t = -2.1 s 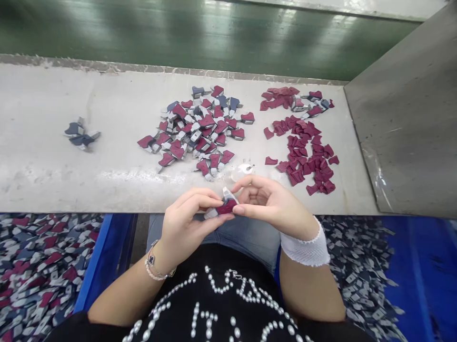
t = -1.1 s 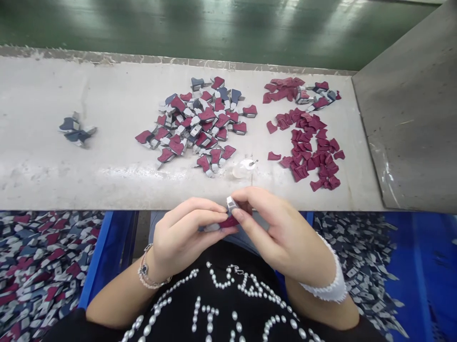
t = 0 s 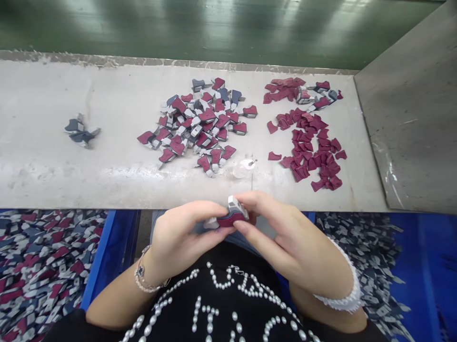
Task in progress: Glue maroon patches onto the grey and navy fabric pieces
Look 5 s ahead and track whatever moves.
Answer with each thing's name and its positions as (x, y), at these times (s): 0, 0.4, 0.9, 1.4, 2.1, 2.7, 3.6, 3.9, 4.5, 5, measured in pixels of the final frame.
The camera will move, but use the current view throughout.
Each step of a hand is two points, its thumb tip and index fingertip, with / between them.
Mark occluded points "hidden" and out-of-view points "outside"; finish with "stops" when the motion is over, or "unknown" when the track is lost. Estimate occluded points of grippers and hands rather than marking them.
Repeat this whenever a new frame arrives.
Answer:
grey and navy piece with maroon patch: (231, 215) (234, 222) (236, 221) (232, 216) (228, 236) (230, 225) (232, 231) (230, 235) (230, 234) (226, 226)
left hand: (228, 229)/(230, 211) (230, 238)/(239, 226) (226, 237)/(238, 224) (228, 232)/(236, 221) (235, 235)/(232, 231) (239, 235)/(234, 224) (234, 237)/(233, 226) (234, 241)/(233, 235) (237, 242)/(233, 235) (231, 247)/(223, 227)
right hand: (240, 222)/(230, 216) (244, 223)/(234, 223) (245, 221)/(249, 237) (237, 216)/(233, 225) (254, 236)/(227, 231) (247, 230)/(229, 225) (249, 232)/(220, 225) (251, 237)/(222, 231) (250, 237)/(226, 232) (233, 240)/(225, 228)

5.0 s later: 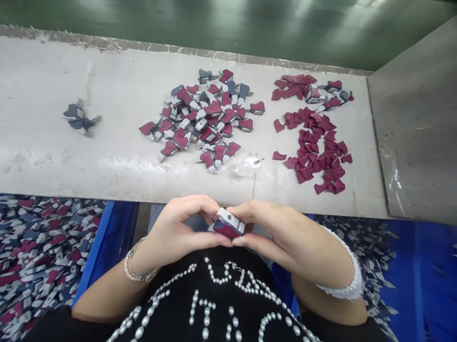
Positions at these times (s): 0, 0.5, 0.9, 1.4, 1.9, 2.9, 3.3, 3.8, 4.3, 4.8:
grey and navy piece with maroon patch: (228, 224) (228, 222) (180, 121) hidden hidden hidden hidden hidden hidden hidden
clear plastic glue bottle: (250, 165) (250, 165) (250, 165) (248, 159) (311, 146) hidden hidden hidden hidden hidden
grey and navy fabric piece: (84, 123) (84, 123) (84, 123) (84, 123) (85, 122) (228, 125) (233, 142) (229, 144) (228, 145) (231, 148)
left hand: (232, 246)/(225, 225) (230, 241)/(226, 231) (184, 129)/(179, 125) (98, 118)/(87, 111) (90, 114)/(94, 117) (241, 156)/(232, 112) (247, 162)/(237, 136) (244, 167)/(238, 138) (243, 166)/(238, 137) (243, 167)/(239, 140)
right hand: (235, 239)/(227, 226) (234, 247)/(228, 224) (254, 185)/(275, 192) (240, 173)/(234, 161) (300, 164)/(284, 147) (304, 149)/(308, 105) (271, 150)/(300, 123) (257, 143)/(283, 120) (259, 140)/(277, 125) (259, 139)/(277, 129)

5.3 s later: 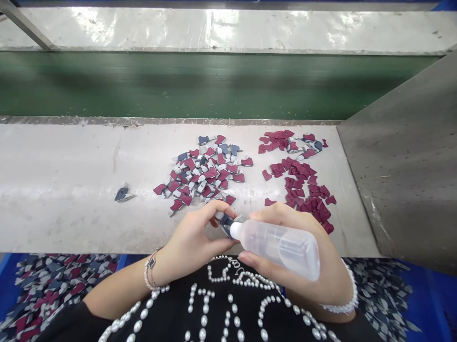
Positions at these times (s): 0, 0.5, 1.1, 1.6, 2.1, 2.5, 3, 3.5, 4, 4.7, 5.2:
clear plastic glue bottle: (278, 247) (278, 246) (281, 257) (277, 253) (276, 255) (283, 249) (311, 243) (250, 202) stops
grey and navy fabric piece: (226, 223) (226, 225) (225, 223) (226, 228) (223, 225) (223, 224) (220, 222) (203, 217) (198, 208) (205, 212) (223, 229)
maroon patch: (270, 201) (270, 201) (270, 201) (270, 201) (270, 201) (270, 201) (270, 201) hidden hidden (264, 198) (239, 238)
left hand: (233, 239)/(234, 219) (234, 237)/(233, 217) (226, 233)/(230, 214) (226, 239)/(231, 222) (222, 235)/(226, 217) (222, 234)/(226, 218) (230, 237)/(222, 214) (212, 222)/(203, 212) (215, 215)/(200, 204) (215, 217)/(207, 209) (224, 236)/(216, 227)
right hand: (241, 253)/(253, 237) (241, 252)/(254, 238) (243, 261)/(257, 247) (241, 259)/(255, 243) (240, 263)/(250, 246) (245, 251)/(261, 245) (263, 250)/(272, 221) (248, 209)/(238, 190) (262, 212)/(258, 190) (260, 201)/(260, 198) (245, 250)/(244, 247)

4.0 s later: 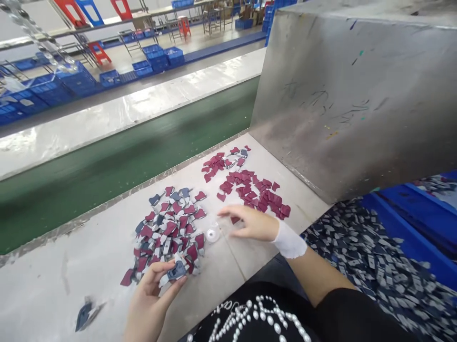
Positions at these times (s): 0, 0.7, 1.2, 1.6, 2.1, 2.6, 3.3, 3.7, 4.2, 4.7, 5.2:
clear plastic glue bottle: (216, 232) (216, 232) (216, 232) (216, 232) (216, 232) (216, 232) (216, 232) (216, 232) (216, 232) (216, 232) (211, 241)
grey and navy fabric piece: (176, 271) (183, 271) (198, 283) (186, 290) (188, 288) (190, 296) (187, 304) (194, 298) (197, 307) (195, 304) (152, 267)
maroon patch: hidden (228, 220) (218, 276) (197, 297) (193, 288) (193, 299) (189, 310) (196, 304) (196, 307) (196, 310) hidden
left hand: (185, 271)/(172, 267) (188, 272)/(179, 268) (204, 286)/(194, 282) (192, 294)/(181, 292) (195, 292)/(186, 290) (198, 305)/(187, 302) (196, 316)/(179, 312) (198, 307)/(192, 297) (206, 313)/(196, 306) (198, 306)/(192, 306) (99, 290)/(88, 278)
right hand: (230, 235)/(217, 218) (227, 224)/(227, 221) (225, 287)/(223, 285) (201, 295)/(199, 300) (194, 285)/(201, 282) (192, 297)/(194, 283) (186, 308)/(187, 307) (202, 300)/(194, 304) (204, 306)/(198, 312) (201, 313)/(200, 304) (213, 248)/(209, 232)

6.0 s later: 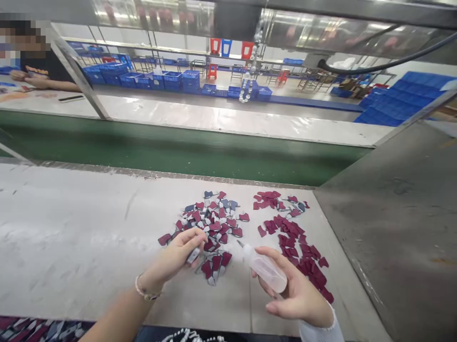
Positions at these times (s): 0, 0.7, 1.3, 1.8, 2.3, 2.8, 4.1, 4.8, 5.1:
clear plastic glue bottle: (266, 269) (286, 290) (272, 292) (273, 291) (274, 292) (270, 299) (278, 319) (277, 315) (276, 306)
grey and navy fabric piece: (193, 255) (228, 270) (231, 278) stops
left hand: (203, 237)/(206, 239) (240, 289)/(228, 267) (242, 296)/(234, 274) (243, 297)/(234, 273) (242, 298)/(235, 274) (239, 296)/(233, 273) stops
right hand: (266, 305)/(254, 253) (275, 311)/(265, 274) (252, 295)/(263, 284) (252, 295)/(264, 288) (253, 295)/(265, 290) (249, 303)/(264, 294) (253, 322)/(263, 310) (254, 315)/(262, 307) (252, 305)/(259, 295)

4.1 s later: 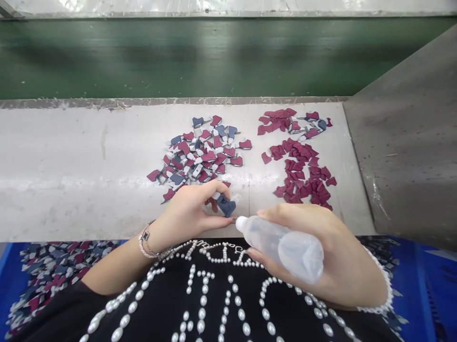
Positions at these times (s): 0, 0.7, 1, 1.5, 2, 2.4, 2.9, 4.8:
clear plastic glue bottle: (282, 247) (281, 244) (281, 236) (284, 192) (250, 189) stops
grey and navy fabric piece: (226, 204) (224, 206) (224, 205) (212, 200) (203, 195) (202, 187) (204, 211) (203, 221)
maroon patch: (266, 158) (266, 158) (266, 158) (266, 158) (266, 158) (267, 152) (229, 238) (204, 227)
left hand: (233, 218)/(227, 201) (232, 218)/(224, 203) (234, 219)/(226, 204) (216, 207)/(211, 196) (208, 197)/(201, 189) (211, 191)/(198, 185) (206, 216)/(198, 211) (210, 231)/(205, 217)
right hand: (248, 248)/(262, 237) (250, 243)/(261, 234) (248, 234)/(258, 224) (274, 212)/(275, 178) (266, 180)/(263, 163) (261, 156)/(263, 157) (237, 236)/(236, 234) (212, 235)/(213, 227)

